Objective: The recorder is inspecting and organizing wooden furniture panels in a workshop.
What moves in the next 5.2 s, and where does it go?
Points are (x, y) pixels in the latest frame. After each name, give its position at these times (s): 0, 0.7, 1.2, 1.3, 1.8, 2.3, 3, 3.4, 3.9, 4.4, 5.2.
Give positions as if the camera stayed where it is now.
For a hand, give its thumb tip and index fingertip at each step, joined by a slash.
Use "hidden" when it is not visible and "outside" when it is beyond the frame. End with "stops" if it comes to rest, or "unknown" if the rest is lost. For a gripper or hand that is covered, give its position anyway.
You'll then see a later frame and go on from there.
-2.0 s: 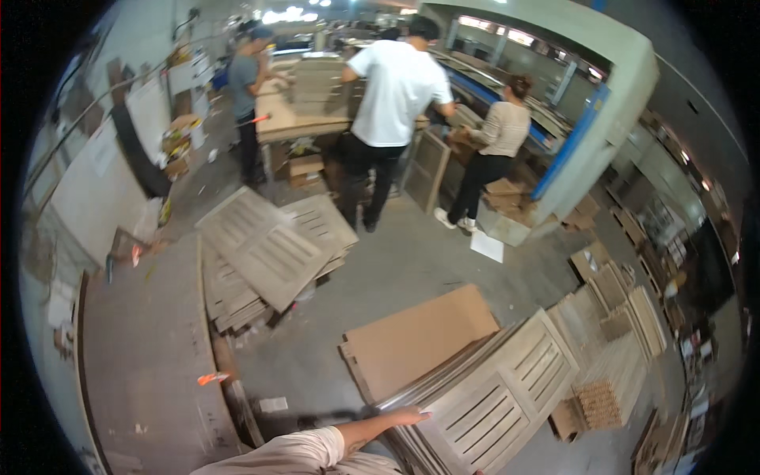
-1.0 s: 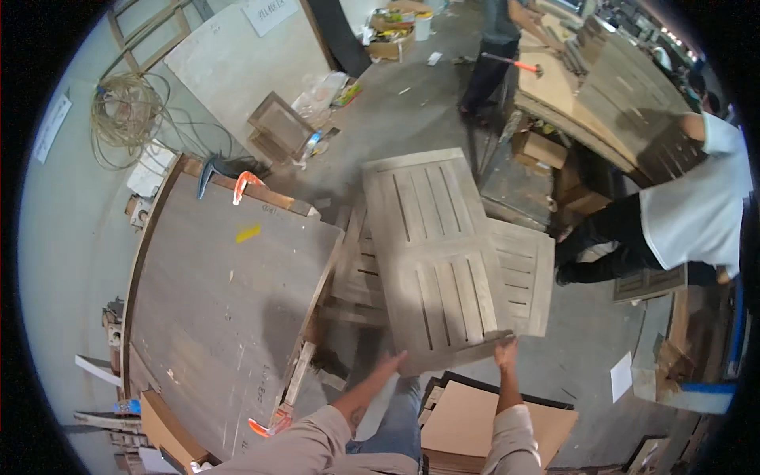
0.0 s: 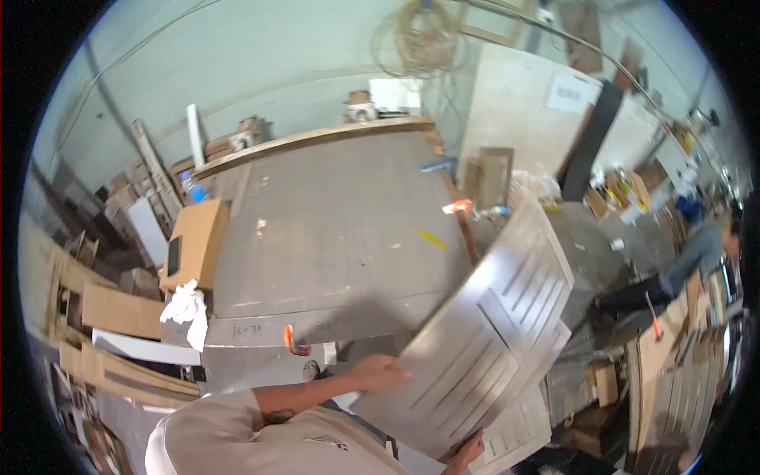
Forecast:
slotted wooden door panel: (489, 327) (299, 216) (306, 227) (305, 227) (292, 233) (292, 235) (291, 236) (289, 233) (280, 227) (286, 228) (257, 229)
left hand: (408, 375)/(402, 374) (248, 274)/(246, 278) (252, 274)/(242, 260) (252, 275)/(242, 261) (249, 211)/(233, 205) (252, 196)/(236, 195) (251, 198)/(236, 196) (251, 196)/(237, 195) (249, 201)/(235, 197) (242, 301)/(232, 303) (159, 257)/(161, 266)
right hand: (482, 427)/(469, 430) (347, 254)/(364, 264) (335, 267)/(354, 249) (334, 268)/(353, 250) (320, 209)/(338, 197) (320, 197)/(331, 185) stops

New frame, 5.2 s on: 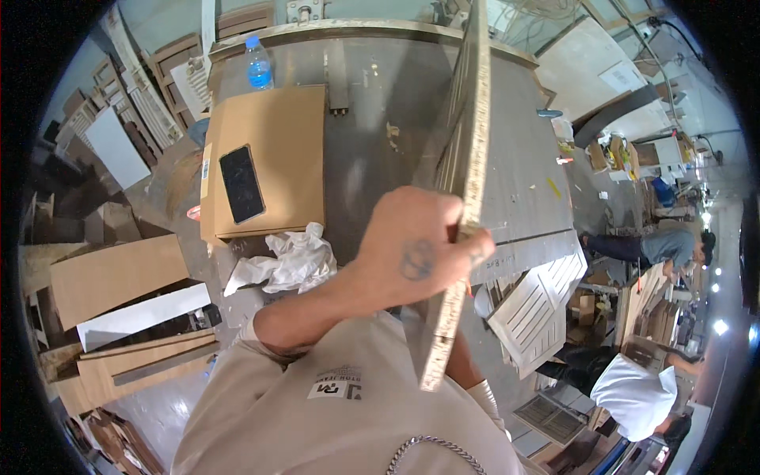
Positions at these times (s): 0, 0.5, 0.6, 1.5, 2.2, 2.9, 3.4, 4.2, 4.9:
slotted wooden door panel: (463, 154) (486, 181) (486, 176) (537, 459) outside outside stops
white cloth rag: (289, 264) (289, 264) (289, 264) (289, 264) (289, 264) (289, 264) (289, 264) (441, 431) outside
left hand: (481, 235)/(445, 241) (431, 195)/(426, 203) (408, 206)/(397, 211) (510, 358)/(498, 341) (390, 468)/(392, 448) (375, 453)/(387, 438) (382, 366)/(385, 348) outside outside
right hand: (423, 264)/(420, 259) (545, 247)/(529, 228) (541, 235)/(533, 216) outside outside/(292, 473) (302, 458)/(294, 462) (295, 461)/(288, 467) (405, 466)/outside outside

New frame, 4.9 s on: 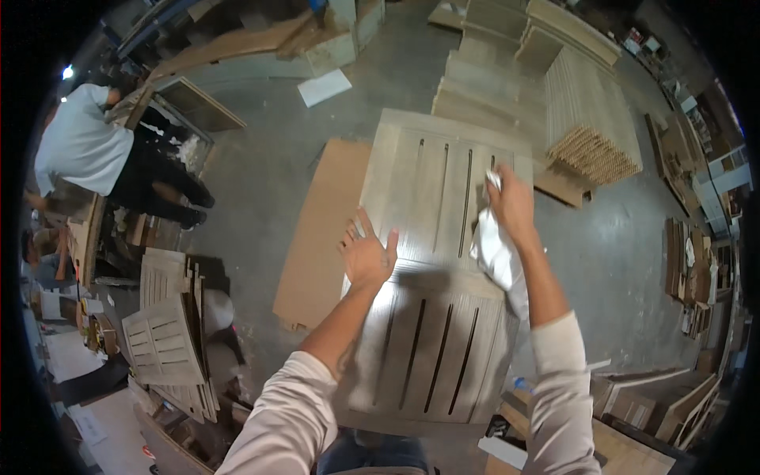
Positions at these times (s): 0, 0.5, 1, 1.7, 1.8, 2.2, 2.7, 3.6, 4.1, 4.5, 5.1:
slotted wooden door panel: (437, 273) (437, 273) (437, 273) (437, 273) (437, 273) (437, 273) (437, 273) (443, 273) (441, 282) (402, 304) hidden
white cloth rag: (496, 247) (501, 196) (511, 189) (504, 162) (508, 165) (493, 148) (500, 155) (471, 467) (464, 449) outside outside
left hand: (398, 231)/(361, 209) (394, 235)/(360, 214) (394, 236)/(360, 213) (392, 239)/(357, 217) (394, 239)/(359, 216) (390, 239)/(356, 217) (393, 237)/(358, 215) (349, 305)/(331, 292) (357, 366)/(329, 348) (355, 410)/(334, 378) outside
right hand: (496, 186)/(501, 175) (478, 150)/(477, 141) (476, 148)/(476, 141) (451, 144)/(447, 135) (465, 145)/(461, 137) (432, 142)/(424, 132) (441, 138)/(442, 130) (490, 417)/(499, 412) (473, 421)/(483, 423) (423, 444)/(429, 438) outside

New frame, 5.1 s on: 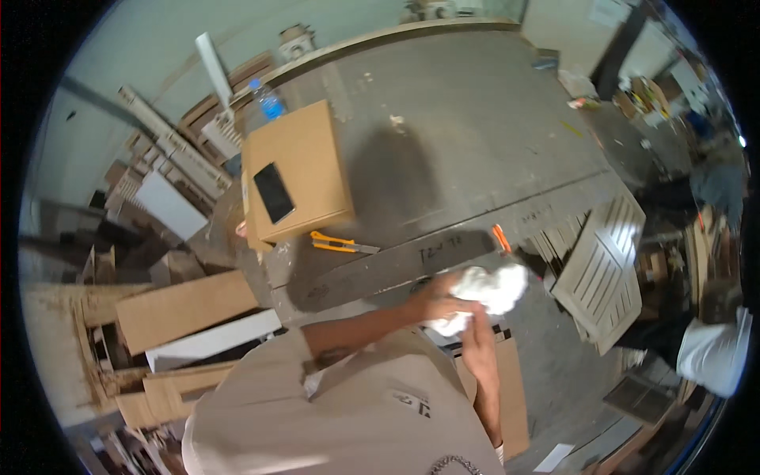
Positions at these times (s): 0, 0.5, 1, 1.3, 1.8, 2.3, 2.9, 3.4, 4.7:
slotted wooden door panel: (603, 271) (603, 271) (608, 249) (621, 258) (642, 261) (564, 131) (428, 103) (427, 112) (432, 117)
white cloth rag: (481, 294) (330, 244) (320, 247) stops
left hand: (475, 313)/(484, 281) (348, 250)/(326, 235) (541, 257)/(535, 253) (573, 276)/(561, 273) (628, 286)/(627, 269) (548, 196)/(537, 177) (409, 164)/(392, 159) (406, 163)/(390, 151) (379, 96)/(353, 94)
right hand: (472, 325)/(474, 310) (550, 317)/(547, 316) (561, 305)/(554, 309) (567, 329)/(558, 332) (611, 349)/(602, 339) (615, 261)/(601, 242) (488, 195)/(477, 208) (511, 172)/(525, 154) (472, 100)/(482, 88)

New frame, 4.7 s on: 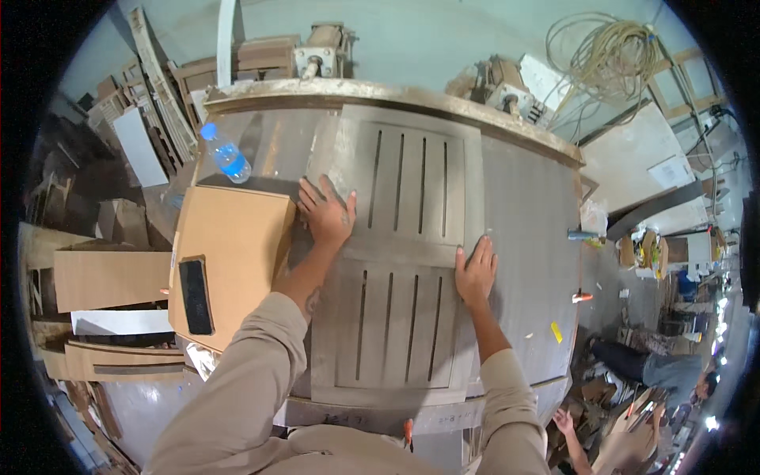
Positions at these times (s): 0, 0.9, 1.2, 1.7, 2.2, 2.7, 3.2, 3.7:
left hand: (351, 195)/(320, 178) (343, 192)/(313, 176) (343, 193)/(314, 176) (341, 193)/(314, 177) (343, 194)/(315, 179) (343, 194)/(316, 179) (344, 195)/(316, 179) (345, 330)/(339, 332)
right hand: (462, 251)/(483, 237) (470, 248)/(479, 232) (470, 249)/(480, 233) (466, 246)/(478, 234) (462, 224)/(474, 207) stops

